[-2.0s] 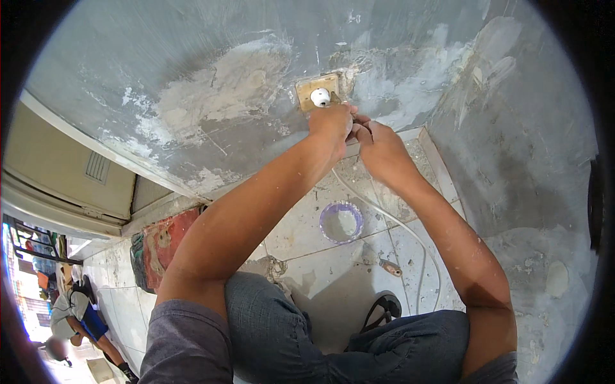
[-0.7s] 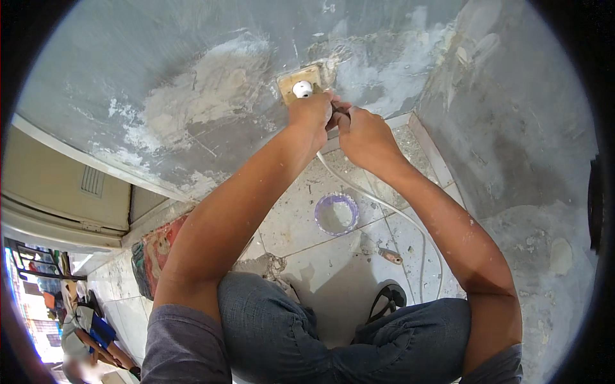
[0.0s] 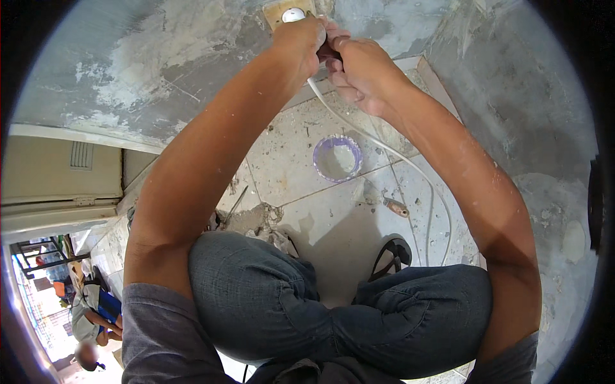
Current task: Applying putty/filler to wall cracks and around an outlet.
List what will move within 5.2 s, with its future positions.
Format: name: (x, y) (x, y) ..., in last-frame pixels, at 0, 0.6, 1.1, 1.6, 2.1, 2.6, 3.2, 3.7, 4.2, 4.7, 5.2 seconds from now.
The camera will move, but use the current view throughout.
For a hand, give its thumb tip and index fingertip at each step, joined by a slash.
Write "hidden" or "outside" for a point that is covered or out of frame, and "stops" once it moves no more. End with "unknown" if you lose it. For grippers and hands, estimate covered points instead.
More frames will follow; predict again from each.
purple plastic tub of putty: (337, 158) (337, 158) (333, 160) (311, 145) (340, 157) (343, 153) (342, 165) (339, 158) (334, 161) (324, 160) (324, 163)
wooden-handled putty knife: (382, 200) (382, 200) (382, 200) (390, 196) (376, 153) (350, 165) (362, 163) (384, 147) (399, 52) (362, 7) (391, 7)
green-handled screwdriver: (330, 51) (398, 170) (403, 173) stops
left hand: (322, 23)/(330, 29) (303, 172)/(304, 180) (317, 169)/(316, 172) (297, 161)/(294, 166) (317, 166)/(320, 173) (324, 162)/(326, 169) (322, 162)/(321, 172) (306, 161)/(309, 169) (302, 164)/(306, 170) (295, 165)/(301, 172) (295, 167)/(300, 173)
right hand: (332, 40)/(329, 57) (422, 191)/(421, 180) (391, 223)/(399, 210) (405, 202)/(406, 196) (395, 160)/(395, 147) (355, 179)/(355, 162) (382, 157)/(375, 151) (413, 146)/(404, 141) (435, 50)/(422, 53) outside/(385, 5) (423, 2)/(416, 9)

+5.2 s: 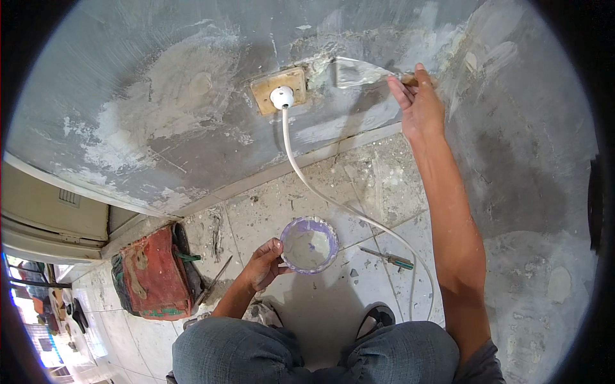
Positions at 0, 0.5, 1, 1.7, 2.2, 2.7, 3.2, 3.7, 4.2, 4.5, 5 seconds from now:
purple plastic tub of putty: (308, 246) (309, 249) (310, 248) (306, 252) (305, 252) (305, 248) (309, 233) (314, 240) (315, 241) (314, 237) (318, 235)
wooden-handled putty knife: (382, 75) (358, 81) (362, 93) (348, 87) (364, 95) (381, 157) (348, 241) (332, 252) (331, 254) stops
left hand: (280, 242)/(284, 248) (281, 244)/(285, 251) (280, 245)/(285, 252) (279, 249)/(283, 255) (278, 248)/(281, 255) (275, 246)/(279, 253) (279, 234)/(285, 215) (289, 238)/(295, 221) (295, 241)/(299, 223) stops
right hand: (415, 67)/(407, 74) (390, 67)/(385, 75) (390, 81)/(386, 90) (383, 76)/(378, 84) (392, 84)/(386, 92) (414, 153)/(405, 150) (369, 253)/(368, 242) (359, 265)/(346, 259) (350, 271)/(342, 259) (348, 268)/(345, 257) (345, 266)/(336, 260)

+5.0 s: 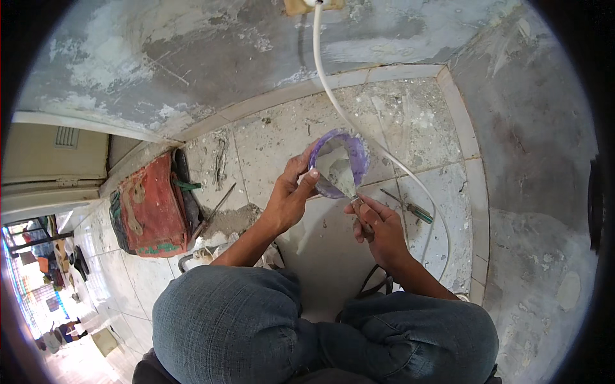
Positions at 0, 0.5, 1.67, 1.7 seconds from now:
purple plastic tub of putty: (338, 164) (334, 168) (318, 171) (319, 171)
wooden-handled putty knife: (351, 194) (373, 177) outside outside
left hand: (314, 169)/(318, 145) (310, 167)/(315, 147) (292, 170)/(299, 156) (292, 170)/(299, 156)
right hand: (365, 205)/(354, 197) (387, 199)/(376, 181) (423, 22)/(397, 1) (423, 21)/(397, 0)

